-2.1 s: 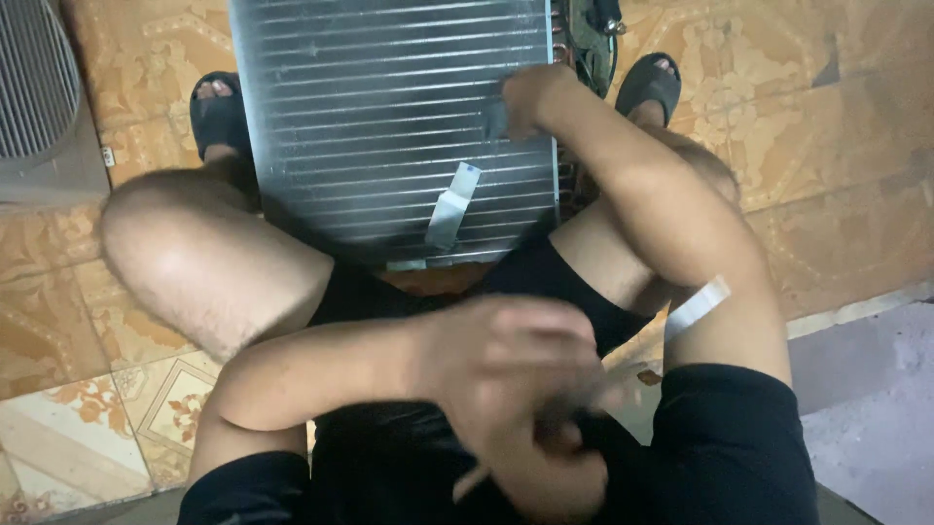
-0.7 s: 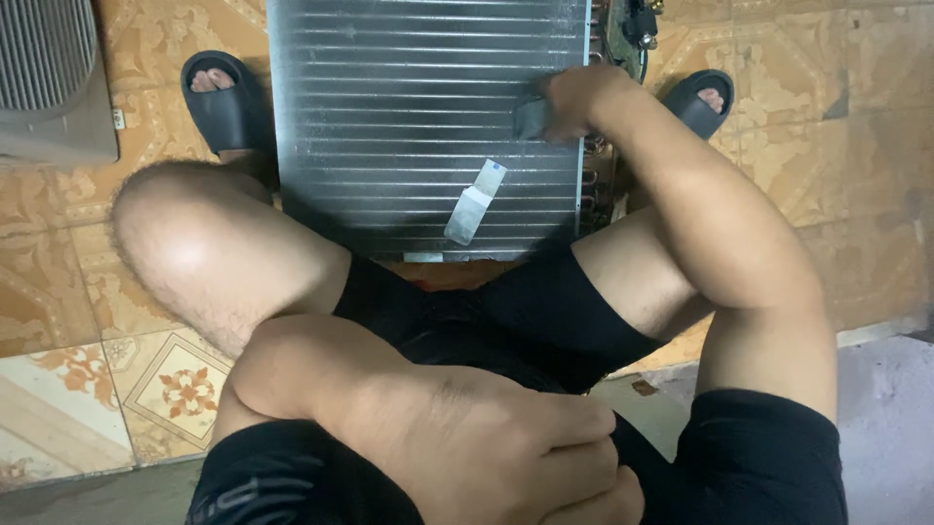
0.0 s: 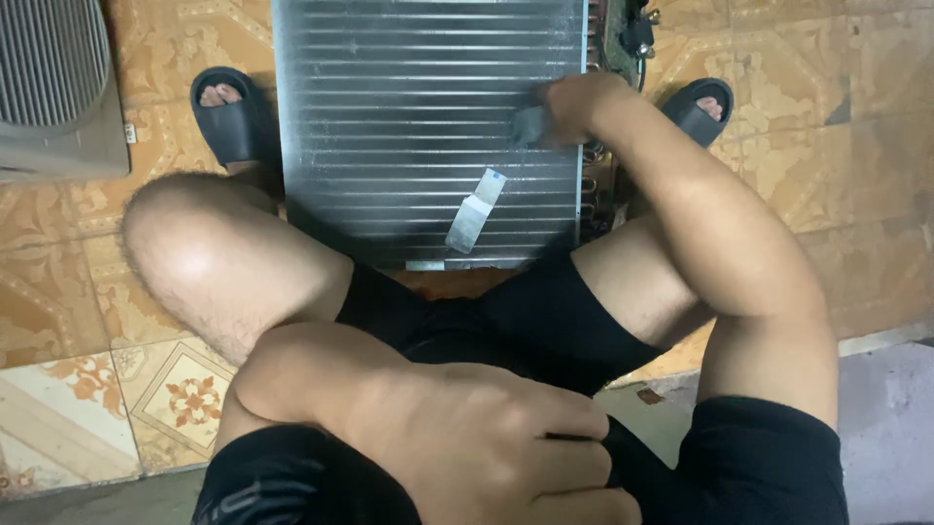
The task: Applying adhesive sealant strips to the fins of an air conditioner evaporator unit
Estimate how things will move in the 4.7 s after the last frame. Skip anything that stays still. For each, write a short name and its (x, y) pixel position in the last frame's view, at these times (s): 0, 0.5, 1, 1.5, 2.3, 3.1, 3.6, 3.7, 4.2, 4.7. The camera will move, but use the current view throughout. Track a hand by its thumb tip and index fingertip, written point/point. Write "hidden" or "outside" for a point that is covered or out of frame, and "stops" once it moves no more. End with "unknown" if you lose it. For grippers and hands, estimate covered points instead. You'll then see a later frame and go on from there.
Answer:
metal tweezers: hidden (817, 508) (829, 499) hidden hidden (494, 140) (490, 137) (489, 135) (486, 143) (481, 133)
left hand: outside/(622, 510) outside outside outside/(591, 524) outside/(591, 523) (492, 150)/(516, 138) (503, 136)/(504, 129) (500, 134)/(504, 128) (491, 146)/(508, 135) (489, 137)/(503, 129)
right hand: (563, 141)/(563, 118) (566, 144)/(573, 119) (559, 141)/(570, 113) (561, 143)/(580, 134) (558, 143)/(580, 134) (574, 126)/(576, 108) (562, 128)/(572, 115) (559, 126)/(566, 115) (551, 133)/(562, 106) (548, 129)/(558, 110)

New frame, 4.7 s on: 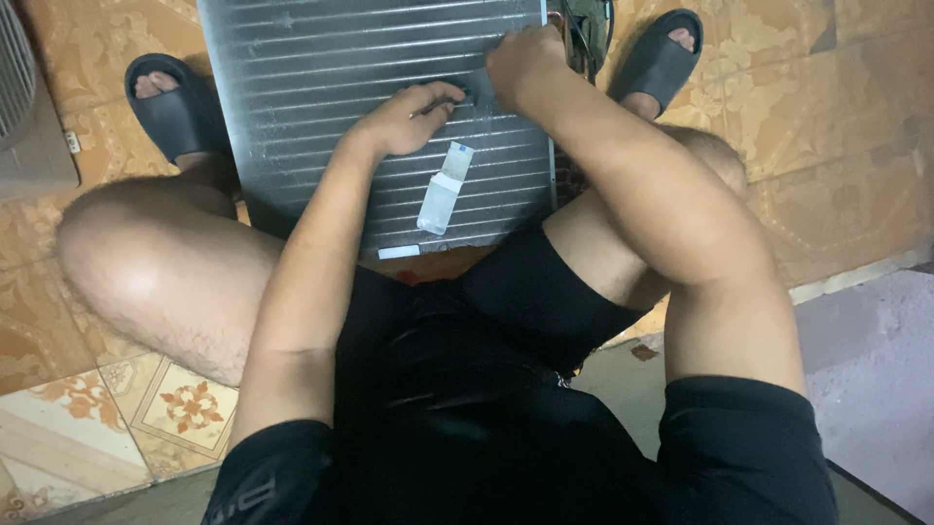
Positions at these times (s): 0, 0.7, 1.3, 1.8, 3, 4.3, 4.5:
left hand: (444, 109)/(459, 97) (439, 94)/(457, 89) (440, 93)/(458, 87) (439, 95)/(457, 89) (440, 95)/(457, 90) (433, 93)/(453, 85) (435, 90)/(453, 84)
right hand: (510, 92)/(519, 68) (504, 94)/(520, 79) (503, 97)/(518, 79) (506, 92)/(519, 79) (506, 103)/(520, 80) stops

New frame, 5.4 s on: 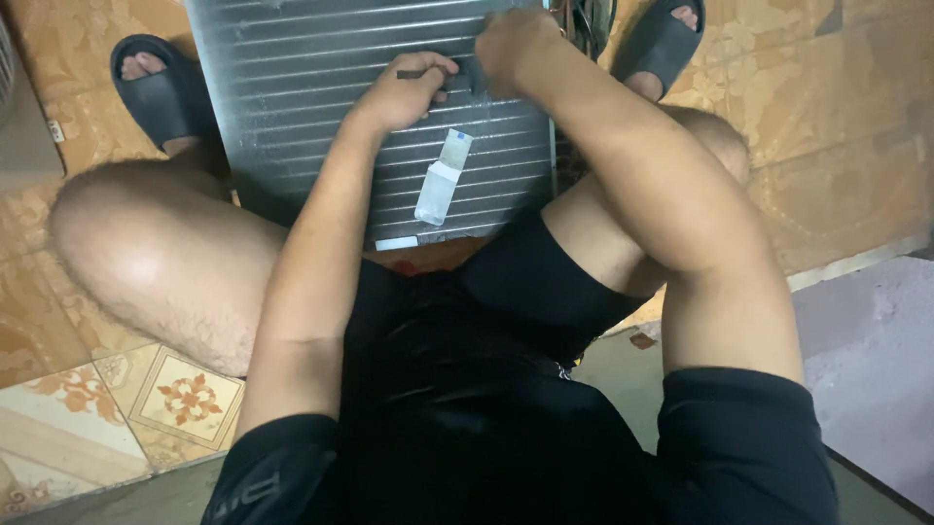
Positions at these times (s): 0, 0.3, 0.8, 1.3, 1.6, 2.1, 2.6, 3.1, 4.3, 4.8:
dark gray flat strip: (477, 74) (481, 70) (503, 71) (489, 164) (514, 110) (493, 112) (489, 104) (486, 103) (467, 90) (477, 114)
metal tweezers: (425, 73) (421, 75) (390, 92) (396, 163) (423, 166) (431, 134) (430, 141) stops
left hand: (437, 72)/(455, 67) (433, 70)/(453, 66) (403, 91)/(418, 75) (420, 161)/(437, 152) (440, 160)/(444, 143) (446, 127)/(454, 119) (444, 134)/(454, 128) (446, 133)/(456, 129) (442, 137)/(454, 131) (438, 136)/(450, 132)
right hand: (503, 77)/(512, 60) (508, 82)/(518, 64) (523, 94)/(538, 44) (520, 168)/(527, 163) (550, 118)/(551, 111) (534, 123)/(529, 121) (532, 122)/(527, 117) (529, 118)/(525, 116) (489, 100)/(502, 82) (509, 130)/(517, 131)

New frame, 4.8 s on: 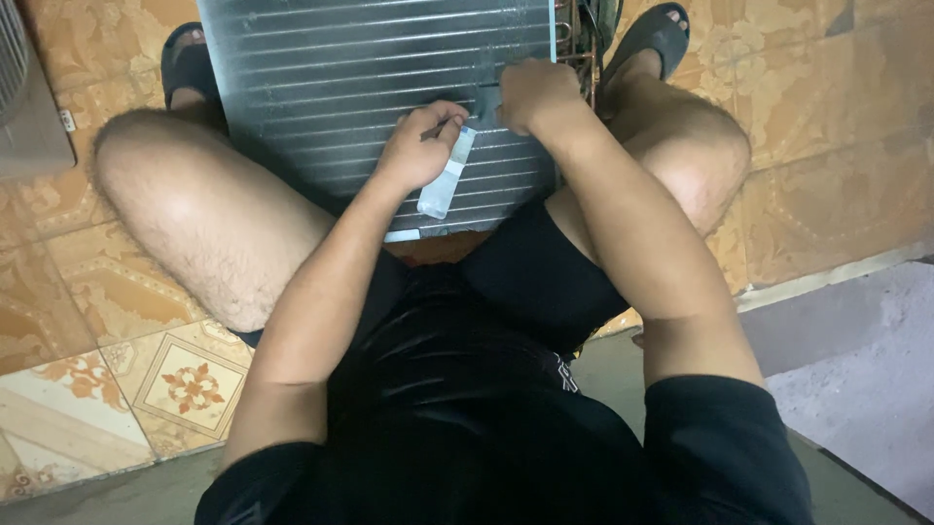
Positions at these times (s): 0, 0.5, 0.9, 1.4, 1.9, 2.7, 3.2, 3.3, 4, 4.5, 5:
metal tweezers: (441, 128) (445, 131) (446, 133) (436, 114) (438, 124) (436, 120) (408, 112) (399, 116) (414, 133) (416, 144) (408, 145)
left hand: (452, 123)/(464, 119) (455, 128)/(467, 124) (454, 131)/(468, 127) (446, 117)/(459, 108) (451, 119)/(465, 115) (452, 115)/(462, 108) (425, 94)/(438, 97) (417, 100)/(434, 105) (424, 140)/(440, 119) (425, 149)/(441, 133) (430, 140)/(441, 130)
right hand: (521, 119)/(530, 121) (514, 114)/(526, 109) (519, 117)/(523, 111) (521, 97)/(531, 98) (524, 93)/(524, 81) (529, 95)/(532, 73) (541, 117)/(537, 94) (543, 118)/(543, 101) (531, 126)/(540, 101) (541, 128)/(542, 115) (534, 129)/(530, 103)

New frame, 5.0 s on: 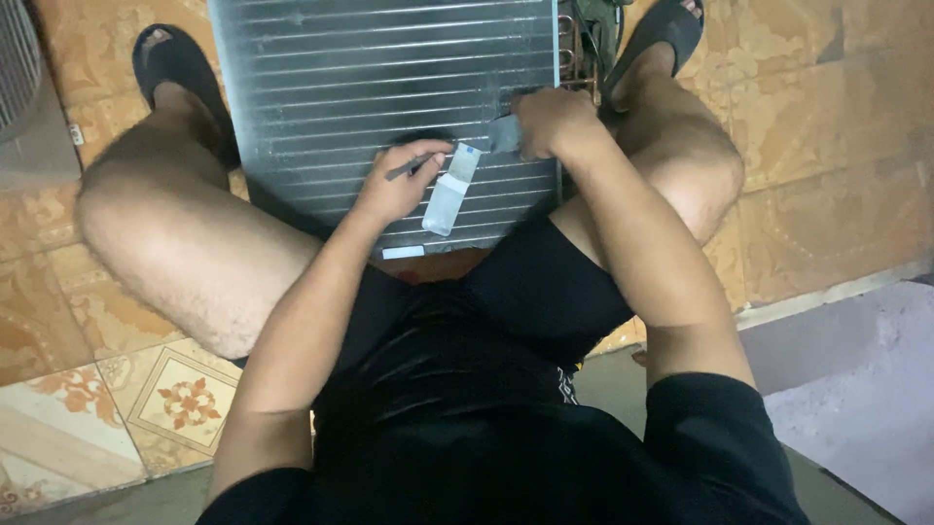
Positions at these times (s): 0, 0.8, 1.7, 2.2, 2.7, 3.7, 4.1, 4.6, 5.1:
dark gray flat strip: (505, 134) (488, 138) (493, 120) (494, 121) (493, 121) (473, 136) stops
silver strip with white band: (452, 188) (452, 188) (452, 188) (463, 191) (426, 130) (420, 134) stops
metal tweezers: (416, 163) (427, 136) (370, 134) stops
left hand: (438, 158)/(448, 148) (440, 150)/(458, 129) (451, 149)/(417, 145) (467, 183)/(446, 172) (423, 128)/(407, 122) (407, 121)/(404, 103) stops
right hand: (538, 147)/(534, 122) (521, 134)/(519, 121) (524, 125)/(525, 102) (521, 136)/(527, 109) (527, 128)/(525, 109) (509, 150)/(506, 122) (501, 143)/(500, 114) stops

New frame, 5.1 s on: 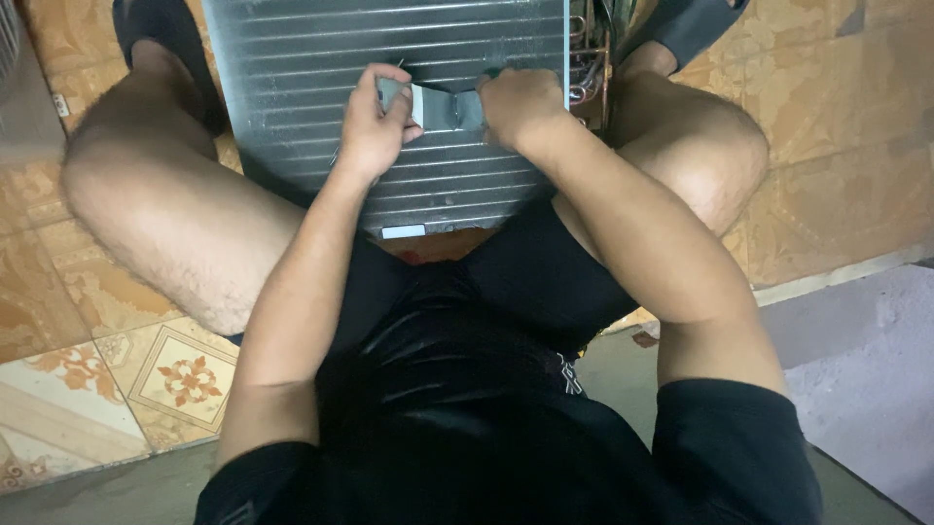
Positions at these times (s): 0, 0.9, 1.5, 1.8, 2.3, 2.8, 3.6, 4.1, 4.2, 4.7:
left hand: (406, 94)/(406, 78) (412, 110)/(418, 81) (409, 110)/(415, 85) (415, 115)/(425, 82) (408, 122)/(418, 90) (412, 124)/(420, 90) (399, 113)/(377, 92) (404, 113)/(389, 99) stops

